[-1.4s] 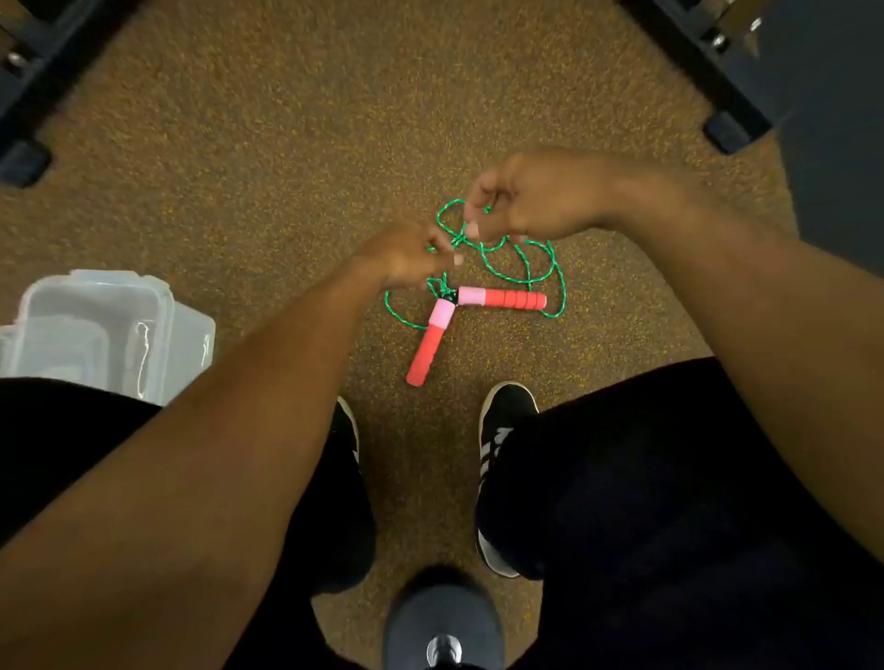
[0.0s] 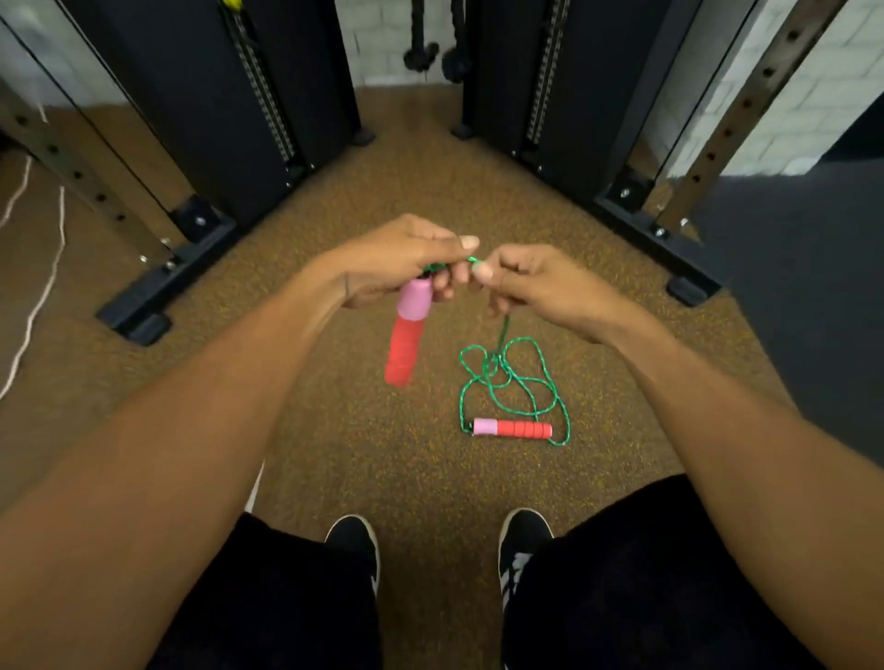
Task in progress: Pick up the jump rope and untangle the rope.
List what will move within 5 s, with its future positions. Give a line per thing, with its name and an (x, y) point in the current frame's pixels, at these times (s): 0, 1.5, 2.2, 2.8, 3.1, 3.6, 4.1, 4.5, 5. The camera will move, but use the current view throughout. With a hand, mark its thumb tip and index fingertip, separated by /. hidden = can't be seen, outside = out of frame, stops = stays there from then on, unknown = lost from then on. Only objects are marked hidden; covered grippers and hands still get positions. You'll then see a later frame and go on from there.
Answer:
green jump rope with red and pink handles: (495, 359) (523, 258) (458, 286) (481, 156) (501, 47) (457, 258) (502, 291) (446, 221) (447, 83)
left hand: (477, 251)/(468, 283) (412, 255)/(428, 237) (495, 201)/(513, 177) (441, 198)/(468, 164) (409, 71)/(415, 140) (483, 97)/(521, 118) (413, 143)/(424, 139) (247, 26)/(264, 65) (319, 158)/(334, 186)
right hand: (471, 272)/(481, 295) outside/(567, 78) (485, 106)/(482, 168) (543, 89)/(540, 131) (591, 28)/(597, 77) (495, 103)/(484, 161) (547, 28)/(546, 105) (627, 27)/(630, 100) outside

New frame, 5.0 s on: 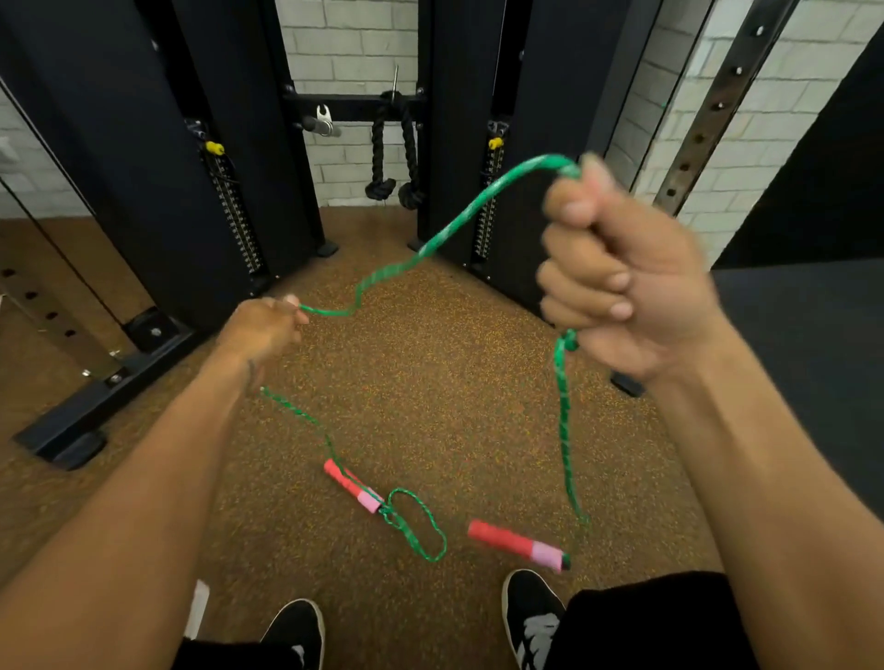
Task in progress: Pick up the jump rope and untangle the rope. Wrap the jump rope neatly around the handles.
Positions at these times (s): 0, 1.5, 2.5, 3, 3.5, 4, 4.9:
green jump rope with red and pink handles: (421, 254) (431, 403) (475, 438) (406, 379) (428, 381) (434, 372) (459, 408)
left hand: (300, 295)/(312, 318) (464, 305)/(499, 381) (546, 380)/(556, 392) (406, 256)/(456, 266) (426, 284)/(469, 281) (429, 288)/(457, 274) (473, 338)/(518, 354)
right hand: (575, 171)/(573, 221) (476, 261)/(508, 303) (586, 215)/(605, 258) (525, 304)/(535, 309) (469, 348)/(475, 377) (466, 354)/(467, 385) (488, 286)/(489, 313)

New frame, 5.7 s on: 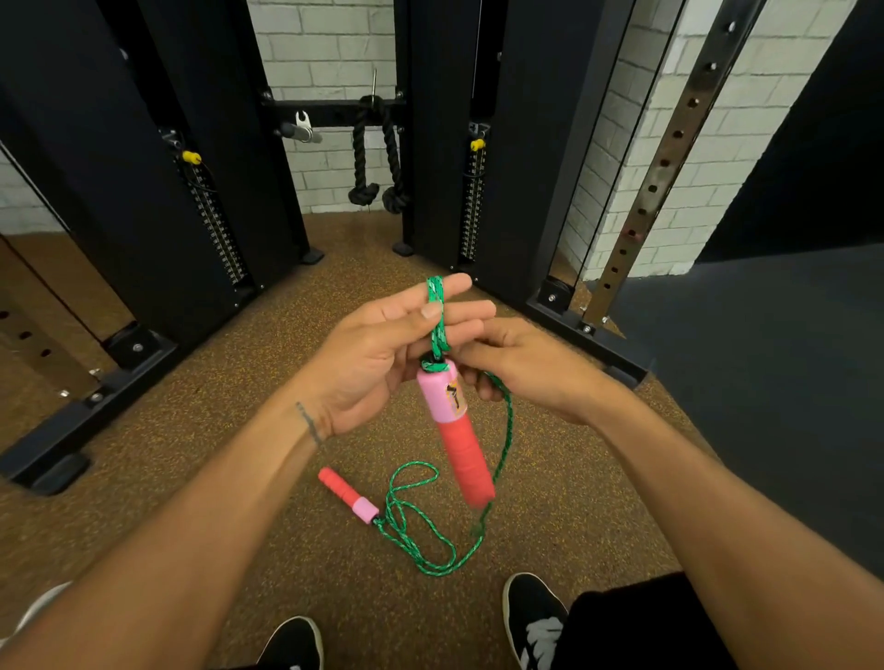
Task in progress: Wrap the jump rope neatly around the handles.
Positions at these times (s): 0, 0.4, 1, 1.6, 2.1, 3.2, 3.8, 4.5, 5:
green jump rope with red and pink handles: (441, 380) (412, 369) (426, 398) (418, 378) (436, 375) (428, 378) (422, 354) (407, 365) (437, 381)
left hand: (441, 310)/(469, 281) (417, 300)/(426, 274) (456, 330)/(497, 347) (454, 318)/(474, 334) (456, 308)/(496, 297) (448, 325)/(491, 323) (439, 302)/(475, 295) (442, 330)/(458, 324) (458, 337)/(497, 333)
right hand: (446, 346)/(442, 366) (433, 357)/(426, 370) (471, 294)/(460, 312) (454, 305)/(428, 332) (467, 308)/(440, 309) (497, 266)/(484, 290) (447, 337)/(436, 361) (418, 357)/(425, 366) (475, 286)/(472, 311)

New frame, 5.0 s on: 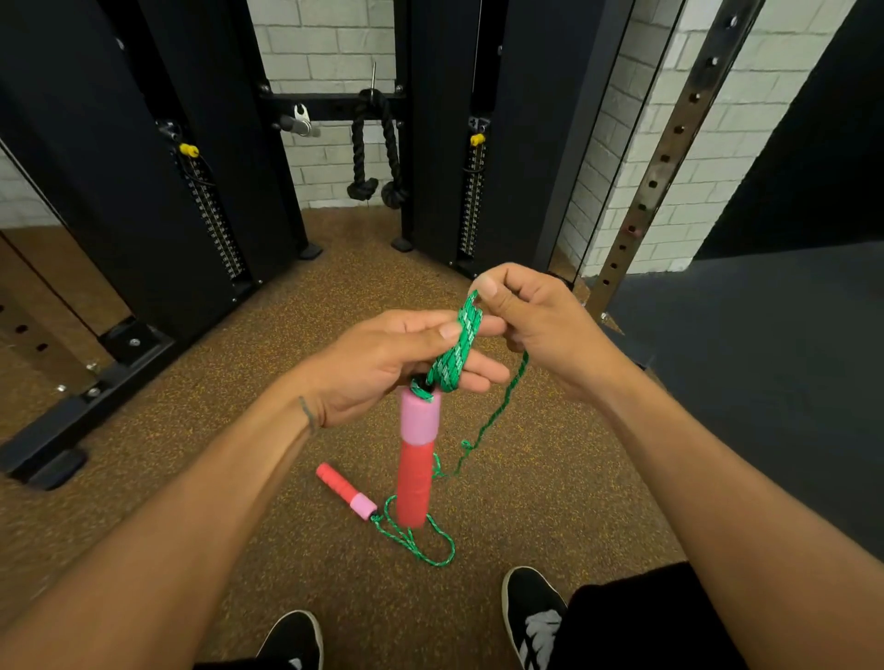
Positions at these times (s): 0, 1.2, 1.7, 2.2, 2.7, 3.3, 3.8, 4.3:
green jump rope with red and pink handles: (439, 373) (398, 309) (395, 325) (459, 378) (413, 327) (448, 366) (439, 349) (397, 315)
left hand: (461, 329)/(500, 325) (391, 268)/(420, 259) (403, 280)/(424, 270) (474, 341)/(515, 344) (413, 285)/(444, 274) (456, 332)/(491, 337) (450, 306)/(490, 294) (406, 267)/(421, 260)
right hand: (477, 279)/(474, 303) (422, 372)/(425, 392) (440, 362)/(442, 384) (488, 287)/(489, 312) (429, 354)/(434, 388) (487, 287)/(486, 315) (463, 326)/(442, 346) (429, 355)/(422, 381)

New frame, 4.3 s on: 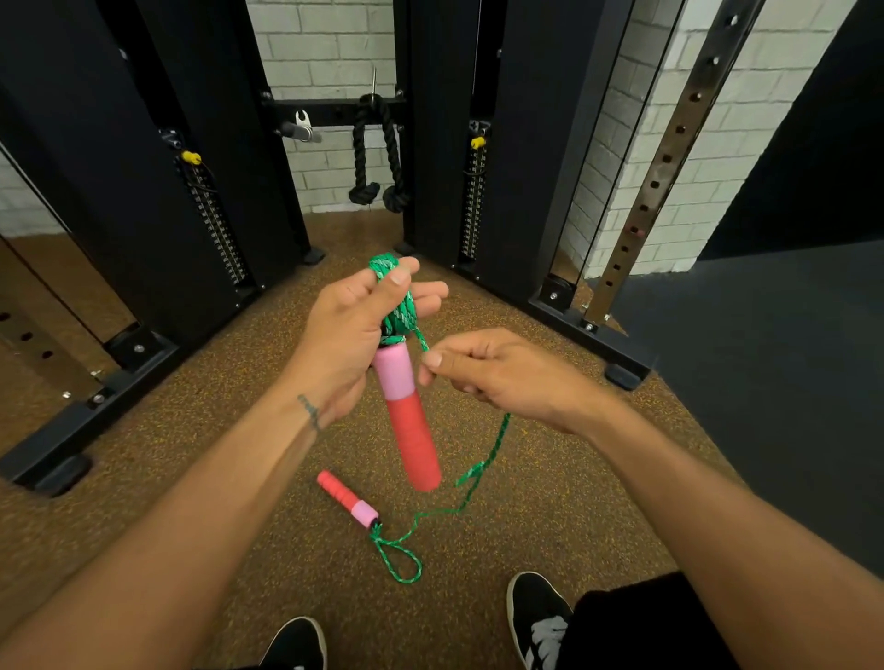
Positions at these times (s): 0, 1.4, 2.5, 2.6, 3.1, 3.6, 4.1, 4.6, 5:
green jump rope with red and pink handles: (396, 321) (438, 364) (393, 312) (382, 310) (439, 356) (435, 335) (444, 325) (417, 305) (417, 309)
left hand: (405, 272)/(421, 265) (459, 345)/(490, 330) (395, 267)/(415, 254) (384, 267)/(402, 253) (447, 377)/(474, 344) (453, 347)/(481, 322) (455, 338)/(484, 313) (416, 279)/(437, 242) (427, 343)/(449, 271)
right hand: (429, 360)/(422, 386) (481, 288)/(476, 307) (430, 374)/(417, 390) (419, 378)/(406, 399) (464, 322)/(462, 343) (474, 300)/(463, 325) (469, 295)/(443, 315) (431, 342)/(413, 362) (438, 343)/(443, 367)

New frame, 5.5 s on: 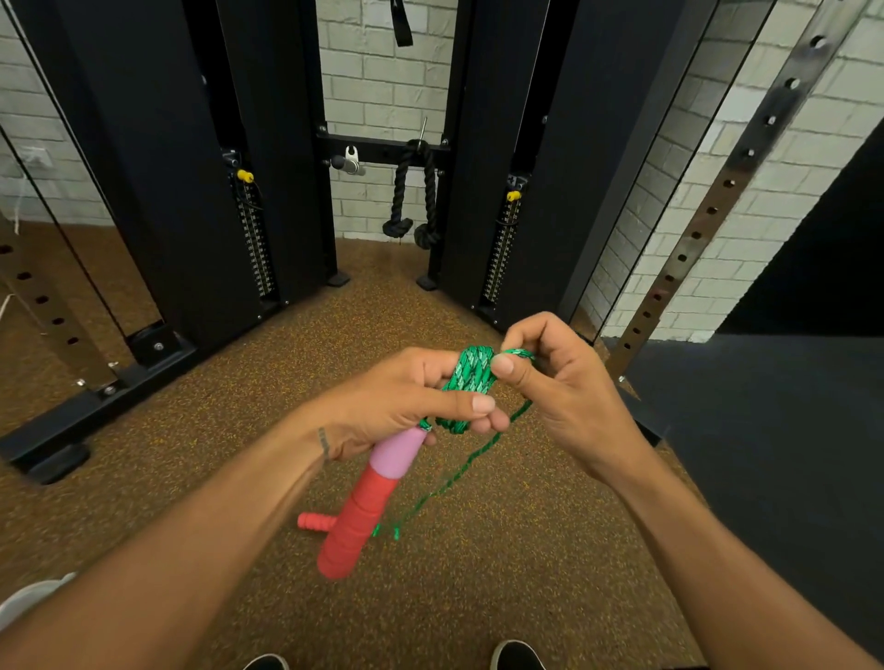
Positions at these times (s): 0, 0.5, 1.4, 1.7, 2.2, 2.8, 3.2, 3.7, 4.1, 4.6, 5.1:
green jump rope with red and pink handles: (467, 387) (479, 372) (446, 361) (460, 400) (483, 404) (453, 355) (448, 362) (471, 402) (480, 413) (483, 404) (450, 355)
left hand: (492, 407)/(504, 390) (500, 390)/(522, 364) (467, 374)/(475, 354) (472, 387)/(495, 393) (499, 418)/(521, 398) (469, 344)/(492, 309) (467, 347)/(481, 330) (498, 381)/(516, 387) (502, 408)/(519, 409) (499, 411)/(530, 394) (459, 332)/(482, 312)
right hand: (490, 359)/(499, 356) (503, 346)/(466, 358) (456, 415)/(459, 436) (481, 377)/(478, 389) (512, 350)/(496, 364) (468, 395)/(451, 410) (456, 416)/(441, 433) (504, 363)/(496, 372) (510, 354)/(500, 366) (509, 360)/(493, 376) (454, 418)/(433, 433)

